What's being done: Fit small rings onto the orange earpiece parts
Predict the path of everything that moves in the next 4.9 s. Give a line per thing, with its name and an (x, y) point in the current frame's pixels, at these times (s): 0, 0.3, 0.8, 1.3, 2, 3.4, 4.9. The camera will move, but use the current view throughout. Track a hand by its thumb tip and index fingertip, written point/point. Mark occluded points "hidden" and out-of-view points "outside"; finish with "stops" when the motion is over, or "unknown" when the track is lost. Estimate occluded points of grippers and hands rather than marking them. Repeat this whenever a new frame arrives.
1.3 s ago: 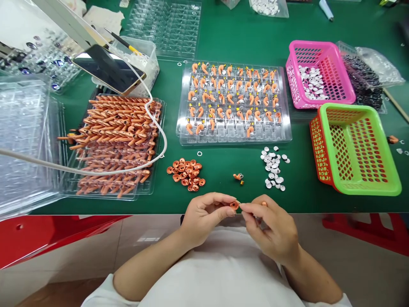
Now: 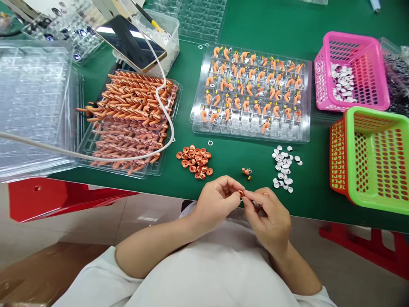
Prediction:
round copper-orange earpiece cap: (240, 194) (240, 195) (245, 192) (244, 194) (245, 192) (250, 198) (249, 194)
orange earpiece with wired speaker: (263, 196) (262, 198) (267, 197) (267, 202) (267, 200) (258, 193) (255, 192)
left hand: (242, 195)/(242, 192) (241, 198)/(241, 193) (249, 195)/(248, 191) (247, 196)/(247, 192) (250, 192)/(249, 189) (250, 203)/(254, 198) (255, 197)/(254, 194)
right hand: (247, 199)/(243, 195) (245, 202)/(241, 197) (251, 198)/(247, 194) (256, 199)/(251, 195) (255, 210)/(246, 198) (258, 198)/(258, 183) (257, 196)/(255, 195)

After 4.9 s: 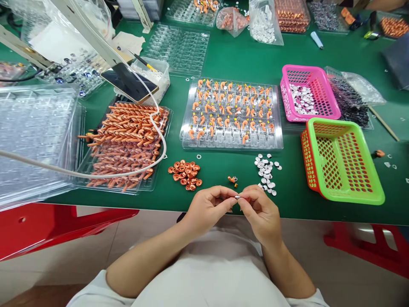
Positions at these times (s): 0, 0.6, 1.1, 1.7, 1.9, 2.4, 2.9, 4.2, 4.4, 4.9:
orange earpiece with wired speaker: (239, 197) (240, 199) (243, 200) (236, 205) (236, 206) (234, 208) (237, 204) stops
left hand: (238, 200)/(238, 199) (238, 200)/(237, 200) (237, 196)/(234, 193) (235, 193)/(236, 190) (234, 195)/(236, 192) (234, 203)/(236, 195) (232, 205)/(239, 199) stops
right hand: (241, 200)/(239, 200) (241, 203)/(239, 199) (248, 204)/(246, 204) (242, 211)/(238, 208) (241, 211)/(237, 210) (240, 213)/(237, 212) (240, 200)/(242, 208) stops

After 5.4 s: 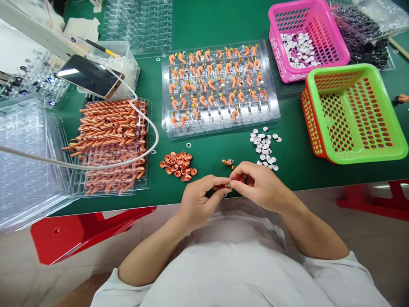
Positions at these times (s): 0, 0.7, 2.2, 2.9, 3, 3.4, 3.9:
orange earpiece with wired speaker: (230, 185) (229, 182) (240, 182) (239, 184) (241, 184) (257, 179) (247, 180)
left hand: (227, 189)/(232, 184) (226, 186)/(228, 180) (228, 185)/(230, 179) (229, 185)/(232, 179) (230, 184)/(232, 178) (232, 184)/(234, 177) (228, 187)/(232, 173)
right hand: (232, 183)/(233, 186) (230, 182)/(232, 184) (236, 182)/(242, 187) (237, 181)/(242, 185) (239, 179)/(245, 184) (255, 174)/(256, 179) (245, 174)/(246, 179)

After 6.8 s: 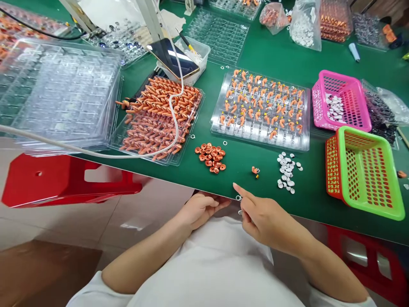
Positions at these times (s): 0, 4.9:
left hand: (220, 205)/(227, 189) (139, 59)/(138, 63)
right hand: (248, 213)/(246, 219) (253, 206)/(255, 214)

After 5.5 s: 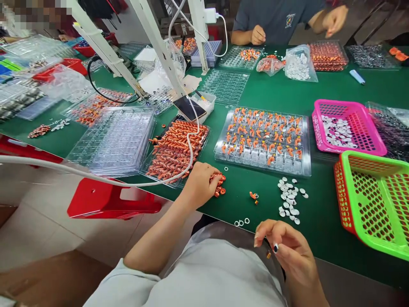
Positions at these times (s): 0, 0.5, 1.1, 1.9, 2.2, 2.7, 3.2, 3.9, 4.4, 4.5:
orange earpiece with wired speaker: (273, 250) (275, 248) (271, 234) (258, 227) (258, 225) (263, 217) stops
round copper-orange earpiece cap: hidden hidden (219, 188) (252, 210) (249, 210) (254, 212) (253, 213) stops
left hand: (220, 176)/(221, 177) (220, 175)/(221, 177) (237, 190)/(238, 190) (251, 213)/(258, 207) (251, 213)/(257, 208) (252, 214)/(259, 210) (252, 216)/(260, 212) (253, 218)/(260, 215) stops
right hand: (279, 244)/(277, 248) (281, 245)/(281, 251) (274, 232)/(276, 241) (262, 231)/(260, 233) (261, 228)/(260, 230) (264, 216)/(263, 222) (260, 218)/(263, 223) (259, 218)/(263, 224) stops

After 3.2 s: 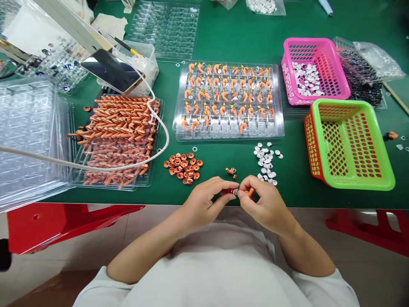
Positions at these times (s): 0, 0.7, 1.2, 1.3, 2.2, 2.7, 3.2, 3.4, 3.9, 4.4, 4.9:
orange earpiece with wired speaker: (248, 193) (247, 192) (245, 193) (245, 192) (241, 193) (233, 187) (233, 187) (234, 186) (239, 192) (243, 194) (243, 196)
round copper-orange earpiece cap: (232, 191) (232, 192) (232, 193) (231, 193) (224, 195) (225, 197) (227, 196) (228, 196) (232, 196) stops
left hand: (232, 195)/(239, 188) (233, 196)/(240, 191) (231, 195)/(238, 191) (231, 196)/(237, 191) (227, 199)/(232, 192) (226, 199)/(229, 198) (226, 198)/(231, 198) (227, 196)/(232, 197) (233, 197)/(236, 195) stops
right hand: (240, 193)/(243, 198) (239, 194)/(243, 199) (237, 194)/(241, 199) (236, 194)/(240, 199) (229, 193)/(233, 196) (231, 191)/(228, 186) (232, 191)/(231, 190) (233, 191)/(232, 189) (239, 194)/(237, 195) (237, 199)/(237, 196) (236, 200)/(237, 197)

